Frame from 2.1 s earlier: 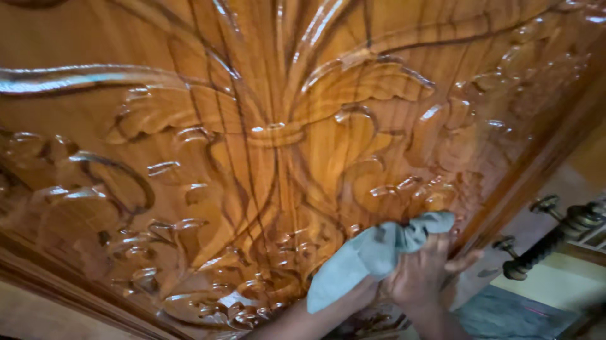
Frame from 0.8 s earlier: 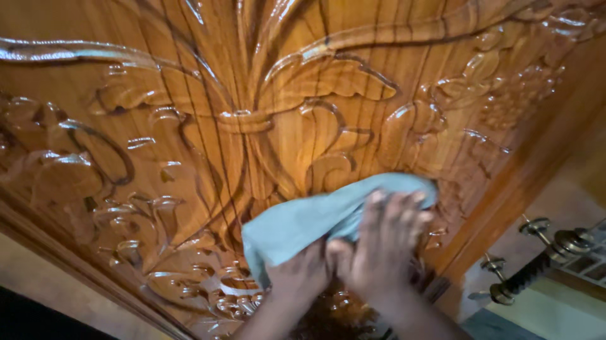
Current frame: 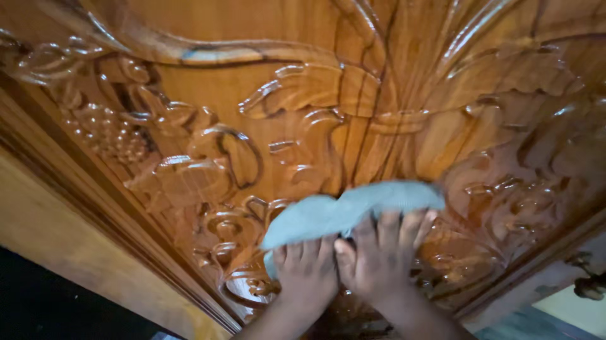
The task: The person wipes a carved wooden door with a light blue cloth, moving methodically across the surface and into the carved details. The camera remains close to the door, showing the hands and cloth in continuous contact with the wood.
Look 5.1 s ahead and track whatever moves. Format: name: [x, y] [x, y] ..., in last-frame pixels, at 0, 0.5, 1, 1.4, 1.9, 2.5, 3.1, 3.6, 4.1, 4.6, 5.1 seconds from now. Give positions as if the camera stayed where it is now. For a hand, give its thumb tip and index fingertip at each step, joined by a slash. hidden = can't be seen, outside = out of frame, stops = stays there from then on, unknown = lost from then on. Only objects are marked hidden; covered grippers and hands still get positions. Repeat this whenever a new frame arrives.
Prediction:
light blue cloth: [346, 210] [298, 218] [243, 266] [224, 204] [223, 282] [344, 247] [388, 207] [384, 242] [438, 262] [455, 241] [414, 319]
left hand: [334, 247]/[326, 220] [280, 251]/[272, 228] [252, 283]/[239, 258] [233, 244]/[213, 213] [247, 290]/[235, 268] [345, 271]/[353, 248] [393, 235]/[397, 211] [386, 263]/[384, 239] [448, 270]/[462, 247] [439, 245]/[451, 213] [393, 325]/[418, 279]
right hand: [340, 243]/[362, 206] [278, 254]/[311, 215] [240, 290]/[262, 271] [192, 251]/[232, 196] [223, 300]/[232, 285] [351, 266]/[356, 238] [423, 239]/[423, 224] [399, 269]/[399, 248] [463, 272]/[472, 254] [453, 262]/[469, 259] [432, 325]/[429, 300]

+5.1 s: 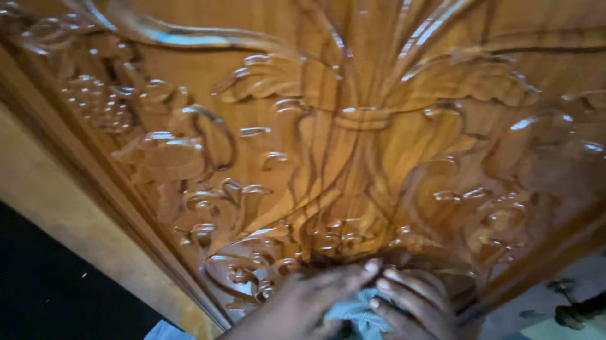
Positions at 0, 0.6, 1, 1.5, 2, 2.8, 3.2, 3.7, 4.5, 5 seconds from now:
light blue cloth: [360, 312] [265, 315] [234, 276] [229, 242] [234, 237] [340, 227] [385, 164] [414, 214] [385, 181] [330, 195]
left hand: [338, 314]/[365, 273] [251, 296]/[253, 279] [171, 269]/[178, 245] [215, 259]/[175, 248] [249, 261]/[251, 240] [309, 243]/[318, 219] [365, 201]/[373, 165] [396, 241]/[417, 216] [352, 214]/[349, 184] [300, 226]/[285, 195]
right hand: [380, 321]/[381, 297] [294, 298]/[290, 273] [321, 261]/[303, 242] [300, 239]/[309, 229] [231, 299]/[228, 296] [338, 253]/[358, 237] [388, 208]/[406, 185] [402, 245]/[418, 224] [371, 216]/[380, 191] [322, 223]/[343, 209]

